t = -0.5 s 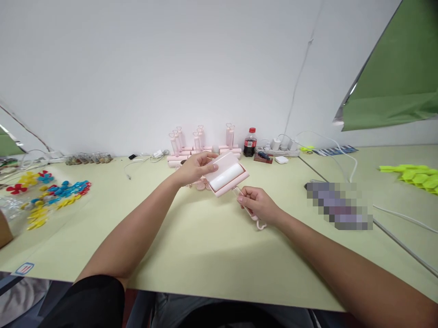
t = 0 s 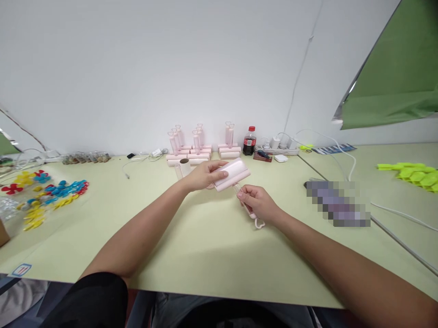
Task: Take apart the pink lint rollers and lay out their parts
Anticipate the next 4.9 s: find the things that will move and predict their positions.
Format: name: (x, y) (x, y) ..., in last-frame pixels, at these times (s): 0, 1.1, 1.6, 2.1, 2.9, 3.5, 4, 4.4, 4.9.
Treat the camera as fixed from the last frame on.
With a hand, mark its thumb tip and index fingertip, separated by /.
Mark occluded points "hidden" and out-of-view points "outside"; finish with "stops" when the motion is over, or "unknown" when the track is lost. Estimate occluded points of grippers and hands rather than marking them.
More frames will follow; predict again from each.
pink lint roller: (232, 177) (229, 163) (233, 163) (232, 162) (227, 161) stops
white adhesive paper roll: (185, 168) (185, 168) (185, 168) (185, 168) (179, 174) (193, 168) (233, 187) (233, 189) (228, 199)
left hand: (304, 173)/(307, 165) (293, 206)/(294, 209) (295, 209)/(295, 211) (295, 209)/(295, 212) (295, 208)/(295, 211) (293, 202)/(291, 186) (291, 202)/(290, 190) (286, 200)/(288, 195) (288, 192)/(283, 194)
right hand: (312, 193)/(320, 201) (314, 134)/(312, 144) (307, 163)/(314, 148) unknown

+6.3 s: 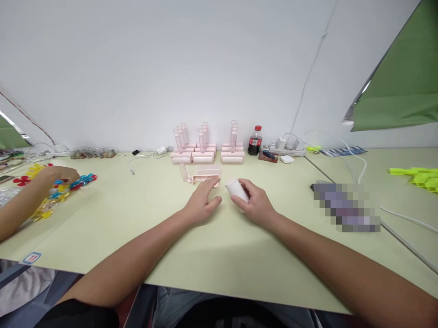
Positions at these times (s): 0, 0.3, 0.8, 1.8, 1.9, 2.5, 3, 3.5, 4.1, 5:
white adhesive paper roll: (237, 191) (242, 190) (236, 190) (234, 190) (234, 190) (231, 190) (230, 187) (230, 186) (235, 182) (233, 194)
round pink end cap: (229, 185) (238, 176) hidden hidden hidden hidden hidden hidden hidden hidden
round pink end cap: hidden hidden (211, 197) (206, 194) (208, 194) (212, 190) (214, 186) (215, 184) (221, 180) (227, 202)
pink roller frame: (205, 179) (205, 179) (205, 179) (205, 179) (205, 179) (205, 179) (205, 179) (205, 179) (208, 179) (226, 204)
left hand: (296, 199)/(299, 180) (295, 200)/(295, 192) (293, 204)/(293, 196) (291, 196)/(288, 198) (293, 195)/(289, 199) (291, 189)/(286, 197) (291, 189)/(287, 195) (293, 191)/(286, 175) (278, 190)/(277, 177) (300, 198)/(291, 201)
right hand: (310, 196)/(311, 182) (316, 188)/(318, 173) (318, 183)/(328, 183) (319, 181)/(327, 188) (319, 181)/(327, 188) (317, 183)/(320, 189) (317, 183)/(318, 188) (317, 183)/(315, 187) (323, 179)/(322, 182) (318, 182)/(313, 186)

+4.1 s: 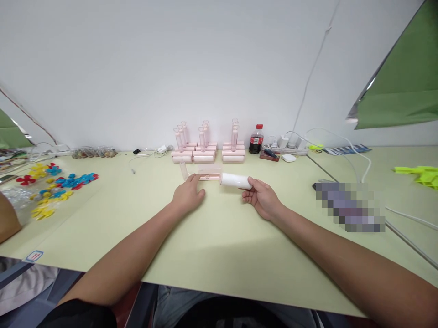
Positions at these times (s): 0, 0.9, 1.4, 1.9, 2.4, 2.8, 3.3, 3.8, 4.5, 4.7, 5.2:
white adhesive paper roll: (235, 181) (233, 193) (235, 195) (232, 199) (237, 202) (234, 207) (233, 208) (231, 207) (227, 205) (226, 208) (238, 194)
round pink end cap: (221, 179) (227, 201) (229, 208) hidden hidden hidden hidden hidden hidden hidden hidden
pink roller frame: (208, 178) (226, 202) (218, 190) (222, 195) (228, 196) (229, 200) (226, 198) (222, 197) (218, 203) (217, 208) (228, 195)
clear roller handle: (184, 170) (184, 170) (184, 170) (184, 170) (184, 170) (184, 170) (184, 170) (184, 170) (184, 170) (184, 170) (175, 172)
left hand: (279, 189)/(278, 175) (301, 197)/(291, 200) (297, 193)/(297, 181) (298, 185)/(303, 185) (308, 195)/(307, 185) (312, 202)/(312, 181) (310, 196)/(311, 184) (307, 189)/(306, 184) (297, 179)/(305, 183) (299, 181)/(306, 186) (266, 167)/(255, 160)
right hand: (324, 178)/(323, 181) (319, 181)/(314, 185) (320, 178)/(321, 184) (317, 182)/(318, 185) (324, 181)/(304, 190) (316, 189)/(299, 202) (314, 187)/(297, 197) (309, 187)/(294, 198) (307, 191)/(297, 206) (304, 193)/(298, 207) (307, 193)/(309, 195)

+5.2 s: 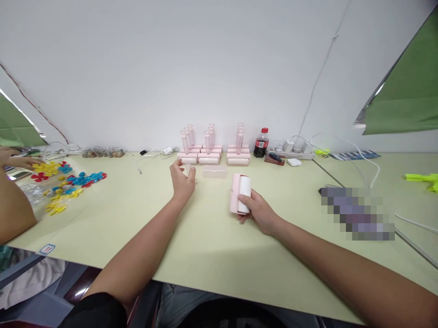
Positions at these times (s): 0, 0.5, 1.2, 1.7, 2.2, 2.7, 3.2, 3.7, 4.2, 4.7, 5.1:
white adhesive paper roll: (244, 194) (250, 193) (251, 192) (247, 193) (256, 181) (273, 188) (277, 189) (283, 195) (286, 198) (284, 182) (239, 166)
pink roller frame: (235, 194) (241, 192) (243, 193) (241, 195) (248, 189) (264, 191) (267, 193) (270, 198) (272, 199) (270, 189) (239, 177)
clear roller handle: (188, 170) (188, 171) (228, 193) (228, 194) (234, 193) (242, 192) (246, 190) (247, 193) (249, 196) (251, 195) (244, 195)
pink handle plug with hanging loop: (200, 179) (200, 179) (200, 179) (200, 179) (200, 179) (198, 178) (228, 190) (228, 193) (229, 195) (235, 200) (248, 216)
left hand: (271, 168)/(261, 161) (274, 170)/(271, 164) (303, 198)/(308, 190) (301, 199)/(308, 192) (314, 200)/(310, 178) (275, 183)/(278, 179) (304, 191)/(299, 194) (305, 193)/(299, 197) (308, 195)/(303, 201) (289, 182)/(286, 168) (287, 183)/(285, 170)
right hand: (312, 196)/(314, 197) (320, 192)/(317, 190) (320, 190)/(318, 193) (316, 192)/(317, 193) (316, 199)/(311, 200) (319, 190)/(314, 186) (318, 191)/(316, 188) (318, 196)/(314, 191) (315, 200)/(312, 194) (312, 198)/(312, 199) (311, 202)/(311, 196)

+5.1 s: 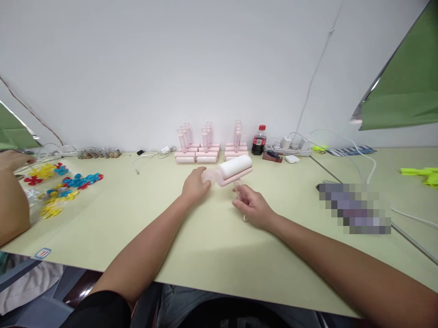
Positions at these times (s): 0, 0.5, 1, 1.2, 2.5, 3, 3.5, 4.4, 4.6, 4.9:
white adhesive paper roll: (235, 166) (212, 182) (218, 178) (228, 174) hidden hidden hidden hidden hidden hidden
pink roller frame: (235, 177) (218, 188) (220, 185) (226, 179) hidden hidden (229, 165) stops
clear roller handle: (240, 195) (230, 201) (235, 199) (238, 191) hidden hidden hidden hidden hidden hidden
translucent pink roller cover: (211, 175) (206, 172) (217, 177) (227, 173) hidden hidden (230, 167) stops
pink lint roller: (207, 157) (207, 157) (207, 157) (207, 157) (199, 161) (194, 164) (226, 188) (259, 169) (248, 176) (229, 191)
translucent pink roller cover: (207, 159) (207, 159) (207, 159) (207, 159) (197, 165) (192, 167) (212, 192) (233, 176) (233, 177) (232, 179)
white adhesive paper roll: hidden hidden hidden hidden hidden hidden hidden (247, 172) (238, 175) (220, 191)
left hand: (285, 182)/(283, 169) (285, 176)/(285, 167) (280, 168)/(282, 164) (280, 169)/(282, 170) (296, 189)/(298, 188) (289, 176)/(290, 177) (316, 198)/(310, 183) (311, 186)/(308, 174) (309, 180)/(304, 168) (307, 199)/(305, 184)
right hand: (309, 201)/(309, 194) (307, 205)/(302, 203) (309, 197)/(308, 186) (312, 187)/(308, 182) (277, 158)/(276, 144) (277, 154)/(278, 141) (315, 187)/(310, 175) (339, 169)/(336, 165) (324, 182)/(326, 170) (314, 204)/(321, 178)

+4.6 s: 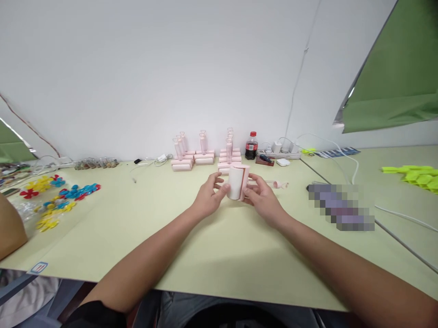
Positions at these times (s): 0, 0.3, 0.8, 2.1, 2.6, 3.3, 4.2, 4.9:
pink lint roller: (244, 183) (227, 198) (239, 209) (248, 211) (236, 214) (241, 224) stops
white adhesive paper roll: (235, 183) (218, 199) (230, 211) (226, 208) (214, 202) (222, 210) (226, 203) (223, 202)
round pink end cap: hidden hidden hidden (228, 203) (228, 197) (236, 210) (253, 199) (257, 207)
left hand: (304, 184)/(299, 173) (303, 203)/(300, 189) (315, 214)/(317, 199) (309, 214)/(308, 196) (296, 205)/(296, 193) (299, 213)/(305, 196) (306, 208)/(305, 196) (303, 207)/(298, 195)
right hand: (318, 186)/(320, 175) (309, 208)/(316, 182) (313, 210)/(306, 201) (316, 210)/(318, 205) (311, 235)/(314, 238) (314, 209)/(303, 199) (325, 188)/(323, 183) (330, 189)/(326, 186)

